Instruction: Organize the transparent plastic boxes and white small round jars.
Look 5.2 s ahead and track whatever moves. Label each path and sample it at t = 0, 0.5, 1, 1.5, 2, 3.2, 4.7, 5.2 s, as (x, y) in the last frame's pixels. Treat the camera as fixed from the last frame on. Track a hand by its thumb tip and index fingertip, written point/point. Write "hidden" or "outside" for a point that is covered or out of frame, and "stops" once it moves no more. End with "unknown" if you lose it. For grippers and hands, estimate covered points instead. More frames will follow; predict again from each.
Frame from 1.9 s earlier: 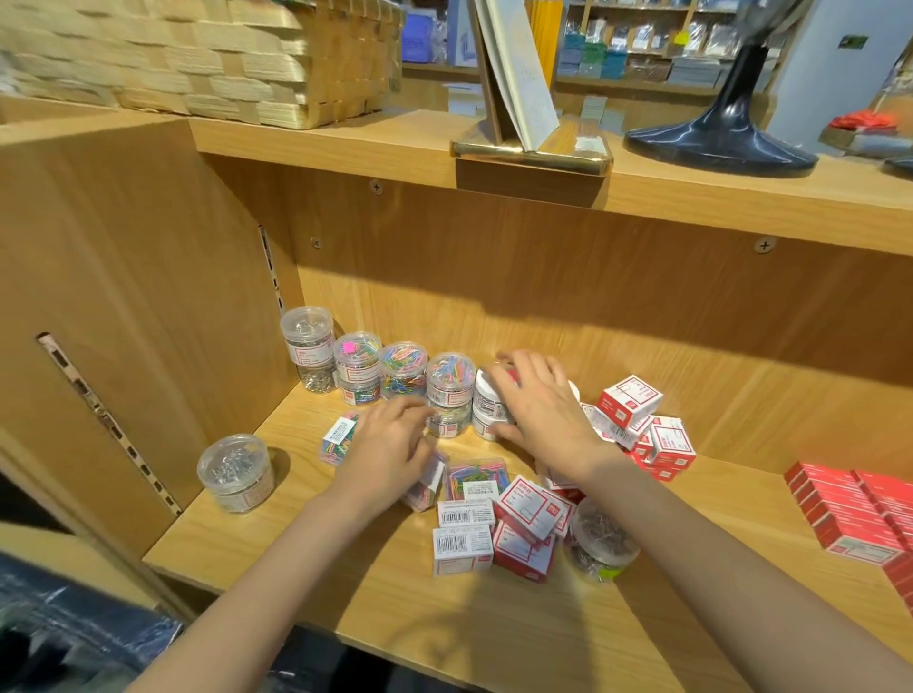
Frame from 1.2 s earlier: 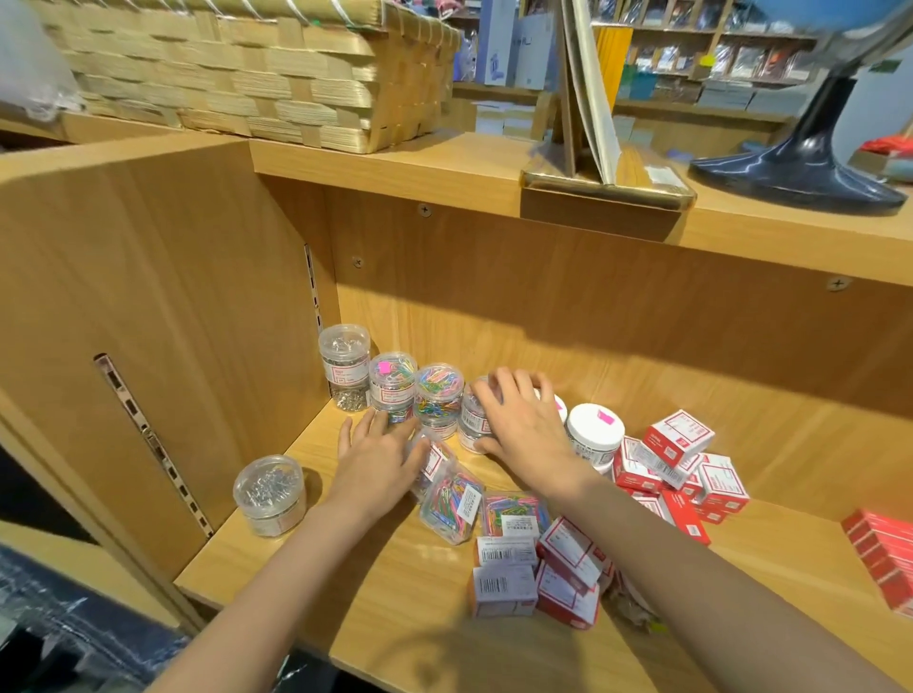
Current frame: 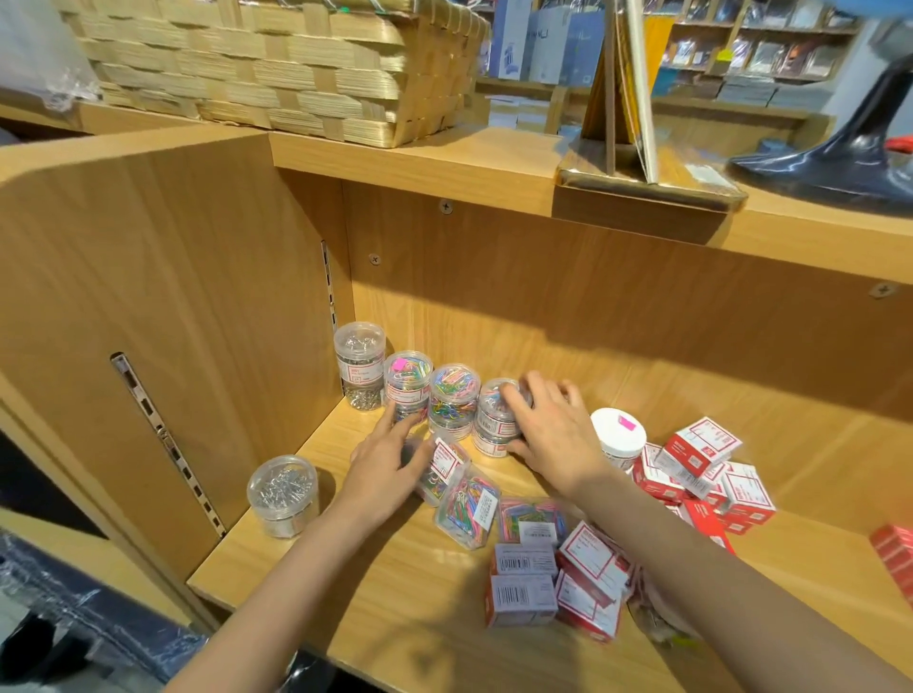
clear pin jar with yellow sticker: (659, 614) (659, 614) (659, 614) (679, 597) (667, 501) (358, 316) (336, 385) (336, 385)
clear round pin jar: (284, 494) (284, 494) (284, 494) (284, 494) (284, 494) (315, 445) (340, 437) (340, 437)
clear square clip box with barcode: (469, 509) (469, 509) (469, 509) (469, 509) (469, 509) (469, 509) (467, 503) (466, 475)
left hand: (436, 436)/(423, 404) (459, 461)/(457, 427) (476, 479)/(473, 451) (567, 641)/(561, 562) (509, 554)/(507, 506) (320, 482)/(320, 436) (435, 462)/(399, 441) (434, 461)/(412, 447)
right hand: (511, 464)/(509, 400) (554, 476)/(555, 409) (618, 465)/(606, 406) (663, 636)/(658, 542) (638, 548)/(660, 458) (352, 352)/(362, 293) (460, 539)/(481, 479) (442, 507)/(469, 458)

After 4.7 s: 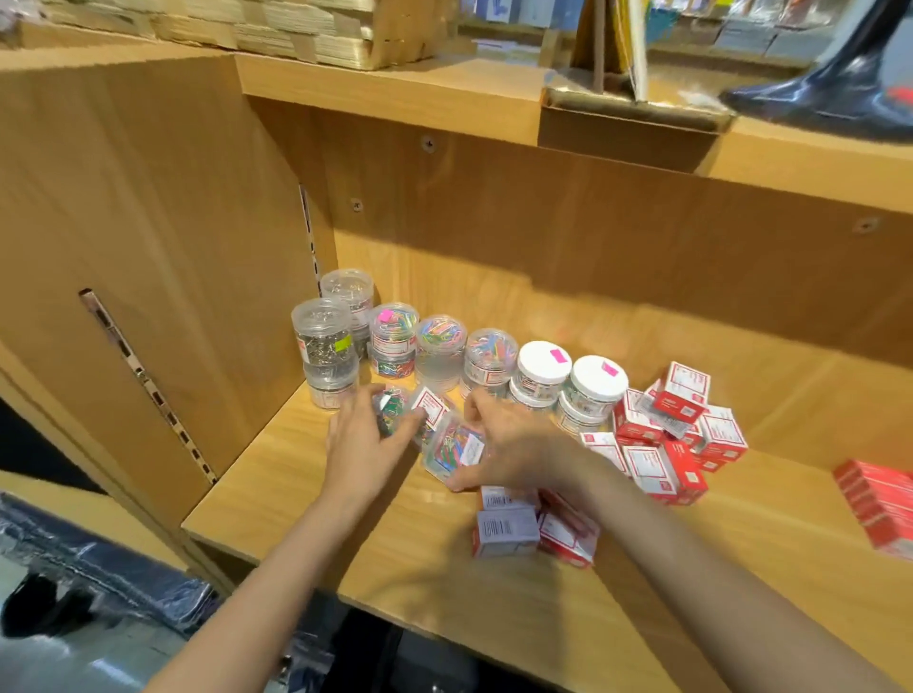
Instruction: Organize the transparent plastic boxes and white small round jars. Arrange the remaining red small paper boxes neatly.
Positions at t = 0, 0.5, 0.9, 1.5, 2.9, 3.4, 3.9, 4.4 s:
clear square clip box with red-white label: (428, 410) (422, 426) (403, 410) (403, 409) (384, 386) (374, 381) stops
clear square clip box with barcode: (455, 447) (454, 420) (438, 392) (452, 434) (428, 407) (418, 401) (423, 395) (423, 395)
clear square box of green clips: (391, 409) (393, 416) (403, 436) (396, 436) (377, 413) (370, 411) stops
clear square box of colored clips: hidden hidden hidden hidden (425, 432) (410, 422) stops
small red-white paper box: (506, 530) (506, 530) (506, 530) (506, 530) (506, 530) (506, 530) (506, 530) (494, 457)
small red-white paper box: hidden hidden hidden hidden hidden hidden (575, 493) (644, 484)
left hand: (423, 408)/(387, 391) (422, 408)/(400, 397) (388, 400)/(382, 391) (413, 448)/(387, 388) (395, 420)/(365, 387) (370, 422)/(362, 389) (496, 528)/(488, 455) (507, 459)/(498, 437)
right hand: (449, 480)/(468, 424) (430, 451)/(456, 404) (417, 418)/(438, 369) (434, 461)/(450, 416) (416, 436)/(423, 386) (410, 424)/(406, 376) (556, 489)/(558, 460) (628, 503)/(650, 485)

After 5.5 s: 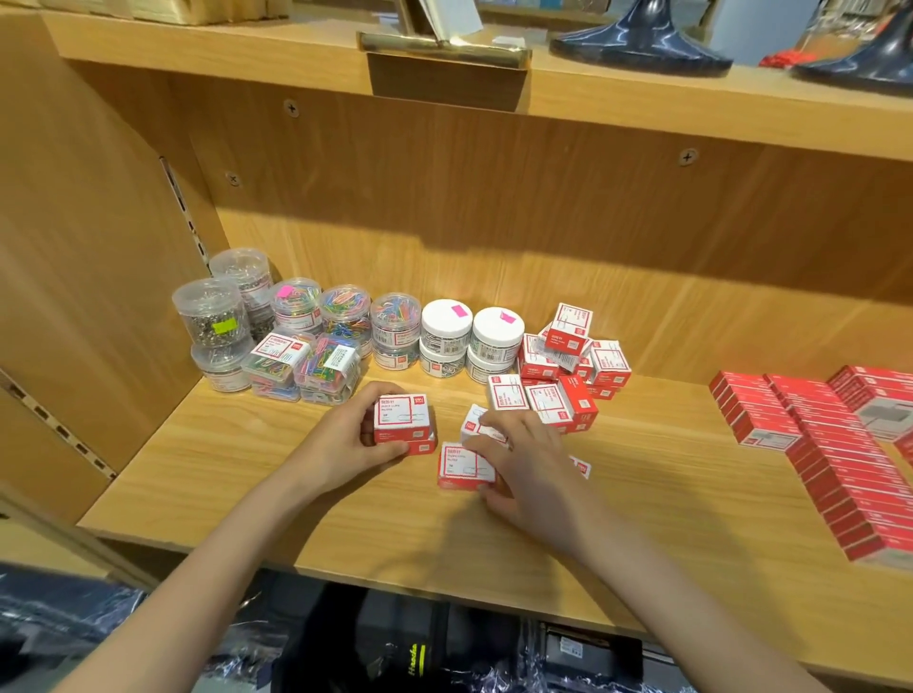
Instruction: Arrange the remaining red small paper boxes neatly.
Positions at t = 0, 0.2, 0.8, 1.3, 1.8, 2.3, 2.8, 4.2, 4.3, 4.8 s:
small red-white paper box: (411, 440) (410, 442) (410, 448) (413, 446) (413, 447) (414, 447) (422, 443) (412, 429) (419, 428) (424, 427)
small red-white paper box: (402, 416) (400, 416) (419, 424) (404, 419) (400, 419) (403, 418) (409, 415) (406, 405) (403, 414) (406, 414)
small red-white paper box: (465, 466) (459, 476) (490, 425) (485, 426) (494, 396) (480, 416) (488, 425) (479, 444) (499, 430) (470, 424)
small red-white paper box: (481, 423) (481, 423) (481, 423) (481, 423) (481, 423) (481, 423) (481, 423) (481, 423) (481, 423) (441, 458)
left hand: (407, 448)/(410, 395) (399, 441)/(398, 387) (410, 447)/(419, 397) (389, 446)/(393, 396) (389, 443)/(394, 391) (394, 444)/(395, 396) (406, 444)/(416, 387) (409, 437)/(413, 382) stops
right hand: (479, 491)/(469, 439) (464, 511)/(465, 461) (485, 451)/(490, 407) (480, 453)/(486, 414) (492, 418)/(506, 374) (460, 432)/(466, 385) (483, 445)/(461, 400) (482, 471)/(480, 430) (500, 462)/(504, 421) (456, 443)/(478, 417)

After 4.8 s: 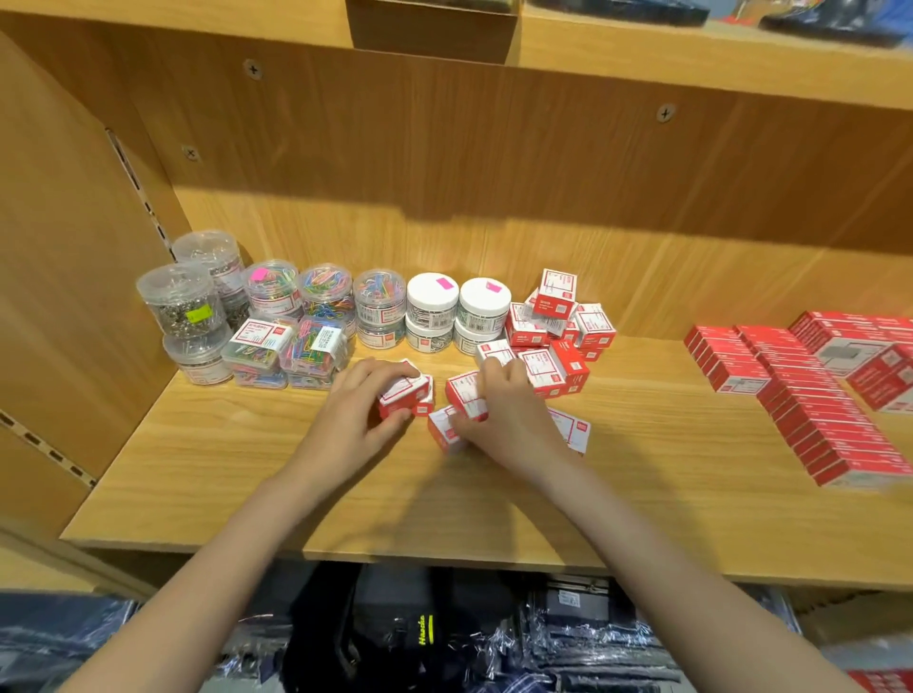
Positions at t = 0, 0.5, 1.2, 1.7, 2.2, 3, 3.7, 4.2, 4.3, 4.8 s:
small red-white paper box: (421, 402) (407, 401) (392, 422) (398, 410) (399, 411) (395, 416) (392, 420) (312, 438) (277, 442) (221, 442)
small red-white paper box: (402, 390) (387, 385) (386, 393) (397, 392) (398, 393) (398, 393) (388, 391) (306, 409) (270, 411) (221, 413)
small red-white paper box: (466, 394) (459, 395) (438, 390) (438, 390) (438, 390) (438, 390) (440, 391) (355, 410) (319, 413) (279, 414)
small red-white paper box: (445, 429) (450, 419) (441, 418) (441, 418) (441, 418) (441, 418) (442, 418) (359, 438) (325, 441) (285, 444)
small red-white paper box: (568, 432) (568, 432) (568, 432) (493, 428) (494, 428) (494, 428) (487, 414) (409, 435) (377, 438) (346, 444)
small red-white paper box: (495, 353) (495, 353) (495, 353) (495, 353) (496, 372) (521, 359) (491, 386) (411, 405) (377, 408) (344, 413)
left hand: (412, 410)/(417, 372) (393, 408)/(403, 365) (393, 417)/(414, 364) (420, 411)/(427, 356) (431, 404)/(431, 359) (429, 405)/(430, 358) (389, 413)/(403, 363) (306, 429)/(330, 372) (271, 435)/(297, 379) (223, 349)/(225, 322)
right hand: (455, 414)/(475, 386) (442, 424)/(470, 383) (518, 384)/(526, 365) (491, 403)/(499, 387) (486, 391)/(507, 373) (520, 381)/(529, 350) (485, 416)/(489, 373) (403, 433)/(406, 390) (368, 437)/(369, 392) (328, 376)/(328, 332)

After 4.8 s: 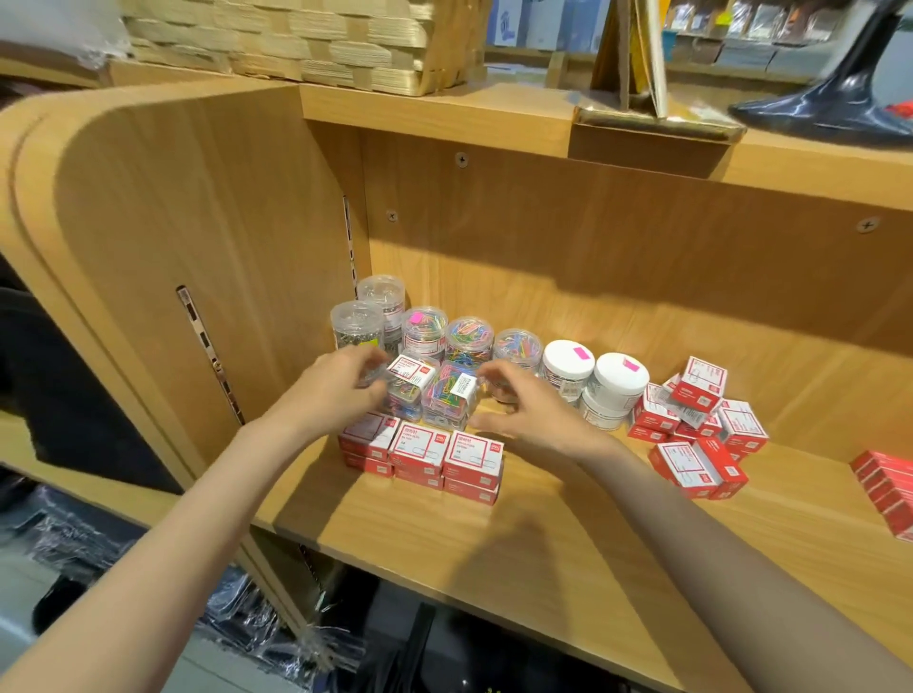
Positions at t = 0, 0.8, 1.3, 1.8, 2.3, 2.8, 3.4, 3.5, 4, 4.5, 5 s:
clear pin jar with yellow sticker: (358, 324) (358, 324) (358, 324) (361, 330) (389, 338) (443, 388) (405, 331) (389, 336) (363, 346) (375, 340) (401, 334)
clear round pin jar: hidden hidden hidden (365, 378) (382, 382) (392, 369) (373, 372) (370, 372) (374, 386) (382, 379) (407, 370)
clear square clip box with red-white label: (408, 379) (411, 378) (411, 378) (418, 388) (505, 412) (543, 431) stops
clear square clip box with barcode: (452, 390) (553, 428) (585, 434) stops
clear square box of green clips: (405, 407) (409, 406) (409, 406) (416, 412) (503, 438) (542, 457) stops
clear square box of colored clips: (447, 417) (546, 455) (580, 459) stops
round clip jar with pink sticker: (424, 329) (424, 329) (424, 329) (424, 329) (424, 329) (424, 329) (417, 334) (416, 335) (411, 339) (427, 344) (437, 348)
round jar of colored clips: (469, 339) (469, 339) (469, 339) (469, 339) (469, 339) (469, 339) (469, 339) (469, 339) (469, 339) (496, 340) (508, 342)
round jar of pastel clips: (518, 350) (518, 350) (518, 350) (518, 350) (518, 350) (518, 350) (518, 350) (518, 350) (518, 350) (532, 358) (557, 371)
left hand: (386, 380)/(389, 356) (397, 359)/(412, 346) (359, 367)/(376, 356) (355, 373)/(342, 346) (389, 380)/(369, 339) (410, 385)/(398, 336) (392, 397)/(383, 329) (397, 384)/(383, 327) (379, 371)/(348, 335) (389, 373)/(362, 340) (406, 372)/(388, 347)
right hand: (465, 421)/(470, 380) (549, 469)/(556, 420) (444, 406)/(444, 353) (426, 418)/(421, 377) (509, 451)/(507, 408) (504, 408)/(513, 370) (388, 355)/(382, 302) (368, 354)/(375, 306) (400, 358)/(409, 305) (428, 362)/(420, 313) (426, 361)/(425, 313)

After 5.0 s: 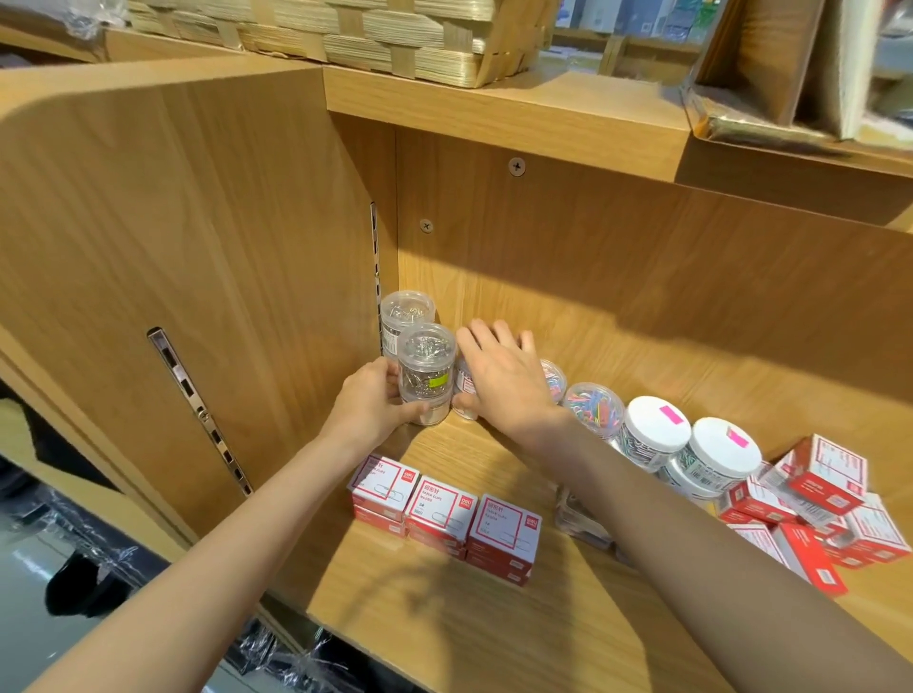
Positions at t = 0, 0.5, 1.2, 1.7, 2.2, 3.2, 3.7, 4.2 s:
clear pin jar with yellow sticker: (427, 361) (444, 356) (456, 342) stops
clear round pin jar: (431, 409) (445, 399) (450, 386) (450, 386) (450, 386) hidden hidden hidden
clear square clip box with red-white label: (593, 512) (593, 512) (593, 512) (593, 512) (593, 512) (593, 512) (604, 511) (647, 522)
clear square clip box with barcode: (660, 549) (660, 549) (660, 549) (660, 549) (660, 549) (660, 549) (672, 532) (689, 537)
clear square box of colored clips: (650, 579) (650, 579) (650, 579) (650, 579) (650, 579) (650, 579) (658, 563) (681, 575)
small red-white paper box: (379, 517) (379, 517) (379, 517) (374, 511) (381, 406) (374, 397) (381, 404) (381, 404)
small red-white paper box: (384, 484) (384, 484) (384, 484) (382, 478) (382, 381) stops
small red-white paper box: (439, 510) (439, 510) (439, 510) (438, 506) (435, 398) (423, 393) stops
small red-white paper box: (435, 542) (435, 542) (435, 542) (432, 538) (429, 425) (420, 421) stops
small red-white paper box: (498, 567) (498, 567) (498, 567) (488, 551) (463, 438) stops
small red-white paper box: (505, 532) (505, 532) (505, 532) (495, 523) (470, 415) stops
round clip jar with pink sticker: (466, 377) (481, 376) (492, 375) (503, 373) stops
left hand: (430, 407)/(411, 377) (459, 394)/(415, 374) (410, 377)/(405, 375) (403, 489)/(376, 476) (406, 392)/(370, 396) (404, 425)/(407, 414) (585, 549)/(563, 460) (651, 502)/(632, 441)
right hand: (453, 394)/(456, 340) (461, 378)/(451, 320) (475, 372)/(472, 309) (467, 550)/(492, 487) (453, 439)/(488, 406) (468, 440)/(483, 405) (662, 528)/(671, 509) (839, 516)/(884, 495)

